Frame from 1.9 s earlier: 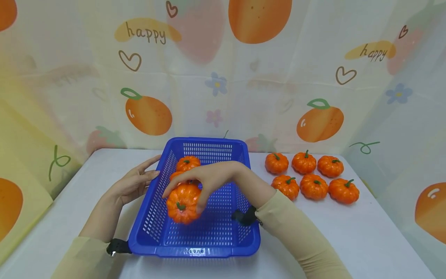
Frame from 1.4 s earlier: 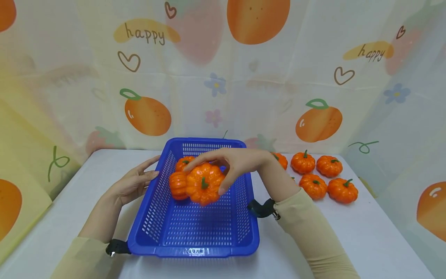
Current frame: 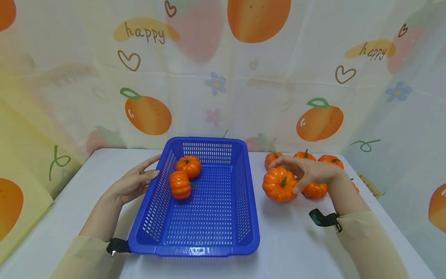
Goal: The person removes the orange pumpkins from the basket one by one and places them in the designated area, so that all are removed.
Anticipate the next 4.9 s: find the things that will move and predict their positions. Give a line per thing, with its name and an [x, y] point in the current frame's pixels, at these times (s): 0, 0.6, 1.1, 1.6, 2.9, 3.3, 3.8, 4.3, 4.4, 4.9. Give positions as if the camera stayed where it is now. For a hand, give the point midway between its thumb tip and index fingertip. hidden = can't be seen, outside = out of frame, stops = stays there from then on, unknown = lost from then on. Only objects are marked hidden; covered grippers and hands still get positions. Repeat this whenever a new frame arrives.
small orange pumpkin: [280, 184] [293, 211] [294, 223] [294, 222] [290, 220] stops
right hand: [276, 179] [289, 203] [287, 212] [290, 207] [287, 187] [272, 169] [244, 146] [215, 136] [210, 137] [182, 146]

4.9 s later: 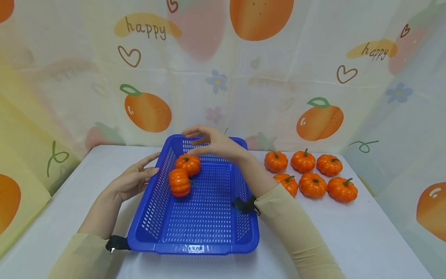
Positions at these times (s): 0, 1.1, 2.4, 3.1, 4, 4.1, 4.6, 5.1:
small orange pumpkin: [180, 183] [180, 183] [181, 185] [185, 145] [240, 109] [249, 108] [288, 113] [309, 140]
right hand: [182, 144] [175, 174] [177, 182] [181, 141] [239, 106] [248, 106] [288, 111] [306, 138]

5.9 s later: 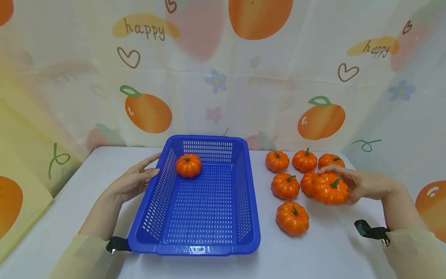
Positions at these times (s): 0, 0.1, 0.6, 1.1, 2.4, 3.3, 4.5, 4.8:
small orange pumpkin: [331, 189] [331, 195] [329, 213] stops
right hand: [326, 188] [326, 193] [326, 211] [325, 211] [329, 197] [303, 164] [204, 121] [193, 116]

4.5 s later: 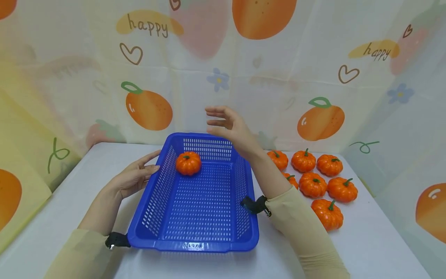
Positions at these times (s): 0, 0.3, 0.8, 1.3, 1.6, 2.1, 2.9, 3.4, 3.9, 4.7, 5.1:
small orange pumpkin: [188, 164] [188, 164] [188, 164] [188, 164] [188, 164] [187, 165] [185, 165] [187, 157] [187, 141] [217, 112] [244, 113]
right hand: [205, 119] [194, 115] [184, 133] [183, 146] [182, 151] [182, 158] [182, 163] [183, 154] [184, 140] [214, 110] [241, 111]

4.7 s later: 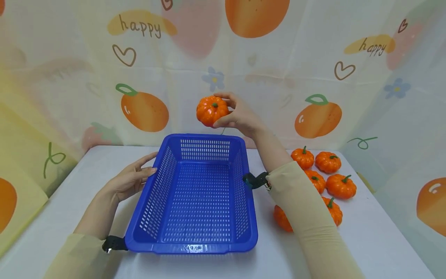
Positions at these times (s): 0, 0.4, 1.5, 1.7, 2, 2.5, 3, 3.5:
small orange pumpkin: [213, 112] [239, 112] [331, 157] [342, 168] [349, 183] [365, 205] [361, 215] hidden
right hand: [209, 110] [237, 110] [327, 155] [337, 164] [346, 179] [358, 200] [354, 209] unknown

